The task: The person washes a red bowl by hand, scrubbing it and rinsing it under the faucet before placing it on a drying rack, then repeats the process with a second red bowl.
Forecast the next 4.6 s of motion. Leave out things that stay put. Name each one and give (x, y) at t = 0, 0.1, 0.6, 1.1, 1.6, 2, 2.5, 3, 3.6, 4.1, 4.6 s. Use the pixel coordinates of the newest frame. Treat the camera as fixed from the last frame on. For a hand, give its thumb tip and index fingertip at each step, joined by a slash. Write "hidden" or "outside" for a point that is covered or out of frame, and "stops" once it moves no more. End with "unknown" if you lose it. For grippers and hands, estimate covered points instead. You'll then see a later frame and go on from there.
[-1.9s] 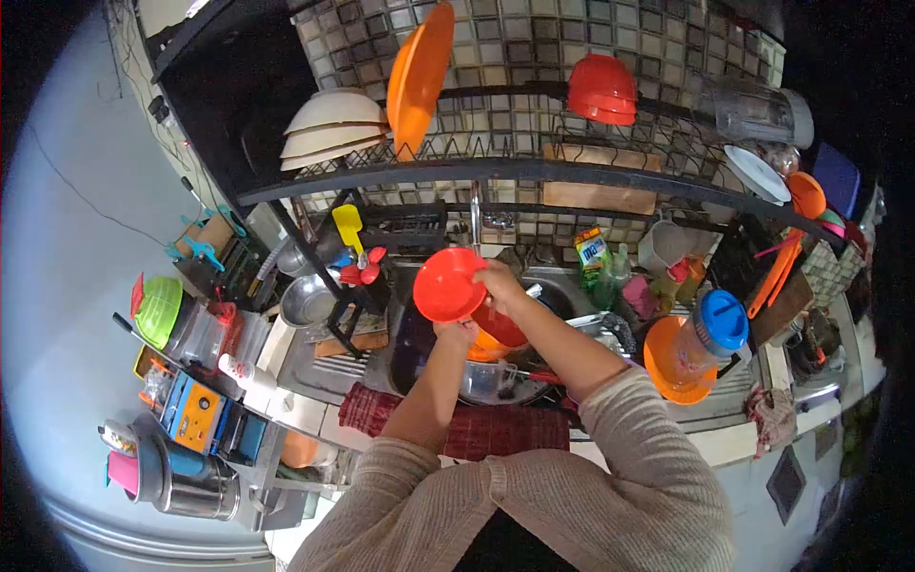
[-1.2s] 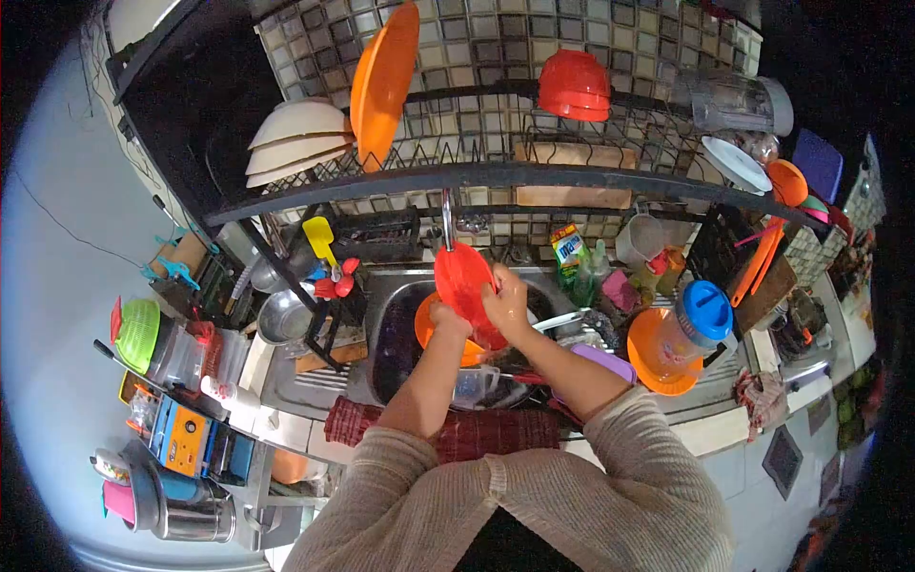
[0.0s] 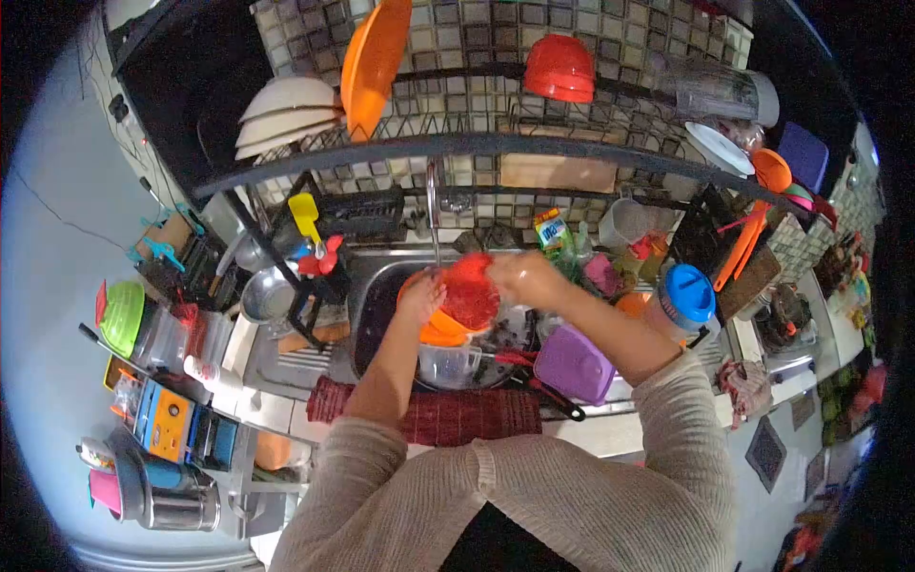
red plastic bowl: (469, 277) (486, 259) (439, 262) (430, 272) (446, 247) (435, 277) (576, 301) (665, 237) (468, 92) stops
left hand: (427, 266)/(433, 270) (440, 277)/(444, 279) (368, 347)/(369, 348) (307, 385)/(311, 380) (327, 364)/(334, 362) (411, 296)/(426, 298) (455, 252)/(460, 256) (455, 268)/(459, 278) (405, 291)/(406, 298) (437, 310)/(436, 305) (372, 355)/(372, 351)
right hand: (501, 286)/(502, 279) (506, 251)/(509, 249) (453, 268)/(455, 265) (437, 285)/(434, 278) (457, 245)/(458, 250) (448, 277)/(448, 271) (588, 320)/(590, 308) (732, 288)/(737, 264) (499, 95)/(471, 69) (453, 309)/(450, 301) (494, 292)/(497, 288)

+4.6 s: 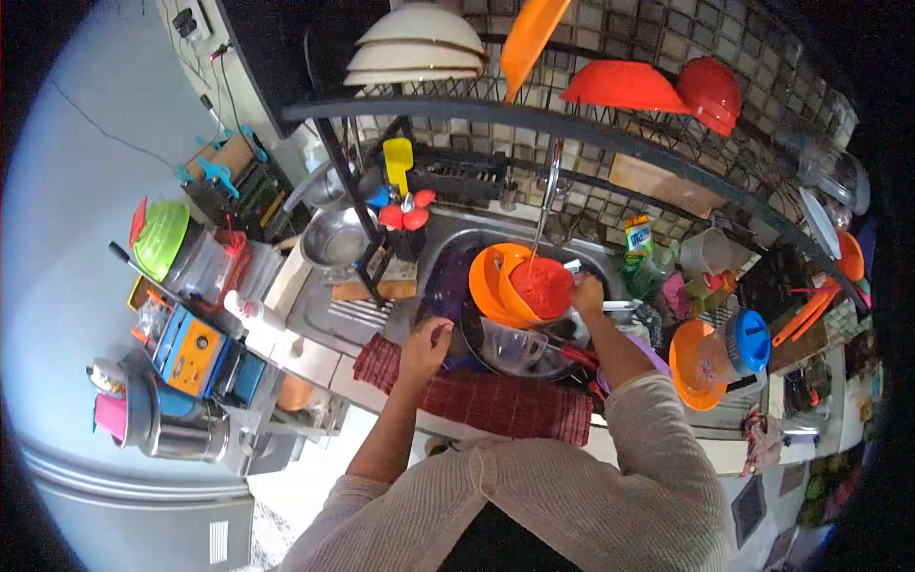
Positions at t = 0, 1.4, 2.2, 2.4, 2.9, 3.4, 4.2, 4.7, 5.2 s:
red plastic bowl: (543, 286) (510, 258) (520, 259) (533, 255) (511, 261) (478, 248) (544, 248) (488, 256) (526, 235)
left hand: (449, 329)/(447, 323) (501, 265)/(488, 253) (509, 228)/(536, 234) (525, 227)/(549, 233) (495, 242)/(504, 244) (456, 241)/(468, 247) (540, 219)/(550, 241) (476, 242)/(481, 245) (529, 239)/(532, 232)
right hand: (572, 284)/(575, 281) (546, 265)/(539, 262) (557, 289)/(544, 256) (574, 272)/(590, 247) (568, 243)/(549, 244) (512, 221)/(524, 223) (569, 241)/(595, 239) (527, 223)/(529, 237) (564, 259)/(580, 229)

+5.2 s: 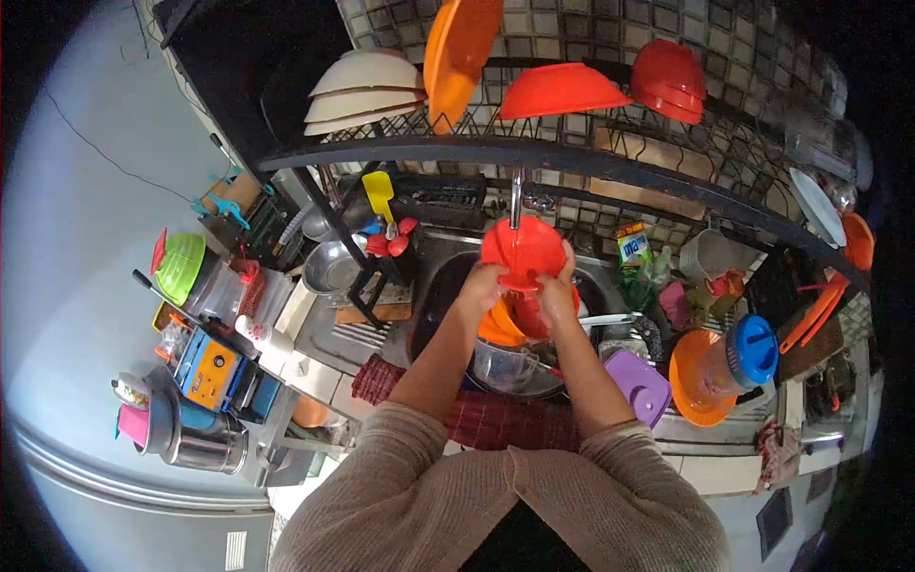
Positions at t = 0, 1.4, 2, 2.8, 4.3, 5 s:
red plastic bowl: (523, 253) (530, 282) (489, 287) (517, 276) (516, 274) (545, 271)
left hand: (508, 259)/(511, 251) (494, 258)/(514, 259) (450, 277)/(464, 272) (476, 266)/(498, 262) (475, 264)/(494, 259) (508, 256)/(525, 254)
right hand: (538, 277)/(557, 245) (566, 274)/(549, 269) (524, 277)/(514, 273) (559, 261)/(548, 263) (556, 255)/(547, 269) (589, 259)/(573, 259)

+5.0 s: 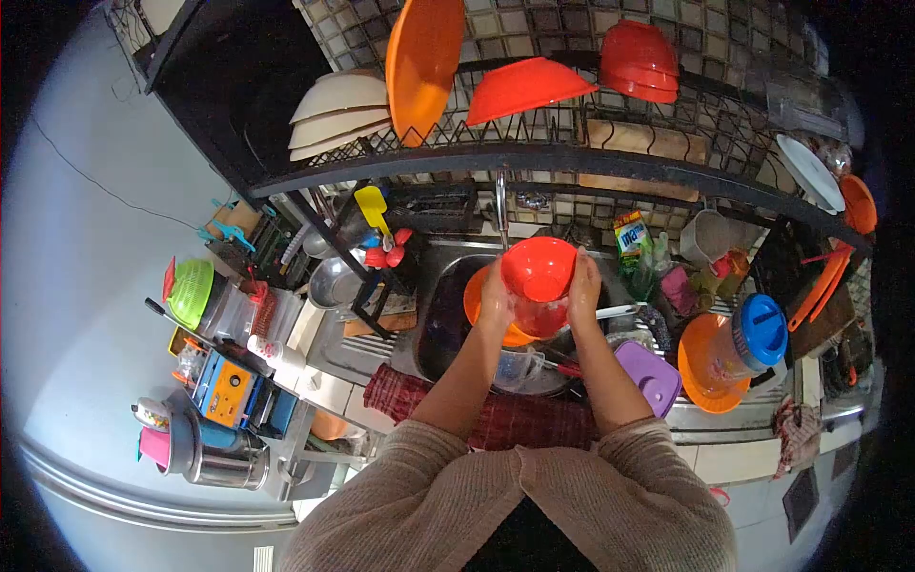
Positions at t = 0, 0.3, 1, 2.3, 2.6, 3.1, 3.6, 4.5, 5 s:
red plastic bowl: (539, 269) (527, 269) (495, 271) (533, 272) (482, 276) (516, 272) (513, 276) (538, 269) (507, 256)
left hand: (500, 257)/(518, 254) (483, 260)/(502, 254) (448, 267)/(466, 261) (504, 247)/(494, 255) (435, 263)/(447, 263) (464, 267)/(481, 267) (470, 268)/(507, 271) (497, 244)/(505, 252) (430, 261)/(451, 253)
right hand: (582, 252)/(567, 254) (569, 250)/(553, 261) (532, 247)/(519, 260) (542, 277)/(544, 277) (503, 263)/(500, 260) (535, 262)/(530, 254) (537, 271)/(530, 252) (555, 243)/(544, 244) (501, 302)/(500, 291)

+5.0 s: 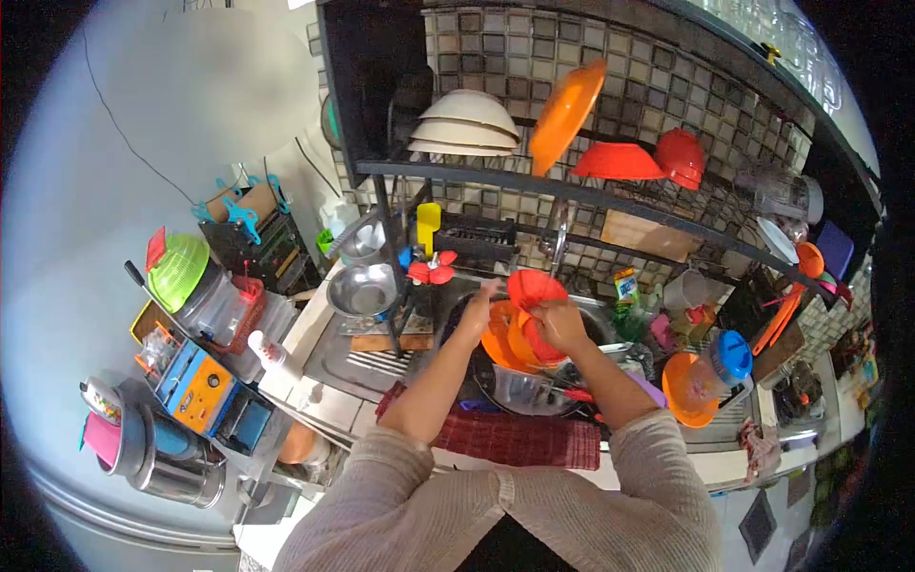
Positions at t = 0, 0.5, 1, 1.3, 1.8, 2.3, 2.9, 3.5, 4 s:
red plastic bowl: (536, 290) (534, 295) (582, 344) (624, 327) (733, 177) (617, 156) stops
red plastic bowl: (543, 337) (543, 337) (543, 337) (543, 337) (543, 337) (543, 337) (548, 335) (560, 327) (547, 308)
left hand: (485, 282)/(493, 280) (457, 318)/(461, 339) (485, 332)/(493, 348) (490, 336)/(502, 355) (470, 336)/(481, 352) (462, 342)/(472, 356) (463, 367)/(468, 370) (468, 398)/(471, 397) (489, 386)/(491, 387)
right hand: (540, 326)/(539, 317) (554, 272)/(545, 273) (598, 346)/(598, 347) (626, 344)/(628, 350) (779, 206)/(764, 188) (643, 155)/(645, 155) (555, 345)/(550, 337) (575, 310)/(575, 299) (569, 291)/(566, 282)

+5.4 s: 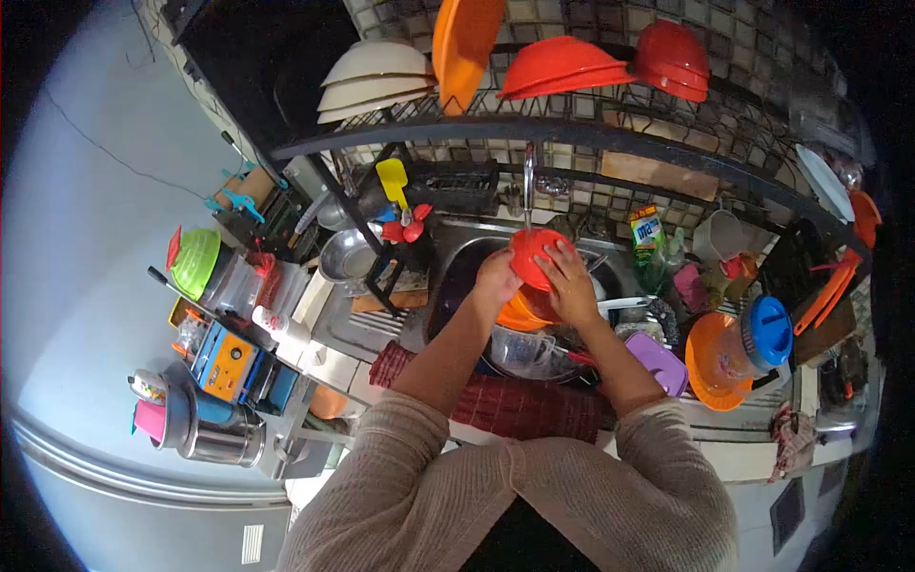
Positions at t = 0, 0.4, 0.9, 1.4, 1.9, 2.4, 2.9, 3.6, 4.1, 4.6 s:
red plastic bowl: (540, 257) (544, 262) (520, 266) (525, 258) (528, 253) (530, 255) (537, 255) (518, 253) (539, 256) (551, 260)
left hand: (509, 244)/(520, 238) (508, 245)/(520, 243) (482, 260)/(497, 254) (493, 259)/(486, 253) (506, 235)/(520, 236) (519, 236)/(533, 244) (510, 253)/(521, 254) (476, 239)/(510, 248) (495, 234)/(523, 234) (513, 240)/(522, 241)
right hand: (559, 285)/(539, 255) (584, 273)/(586, 261) (549, 260)/(539, 253) (559, 250)/(545, 245) (550, 253)/(541, 247) (558, 287)/(550, 272) (578, 293)/(582, 275) (549, 262)/(542, 229) (563, 242)/(568, 232) (581, 243)/(573, 247)

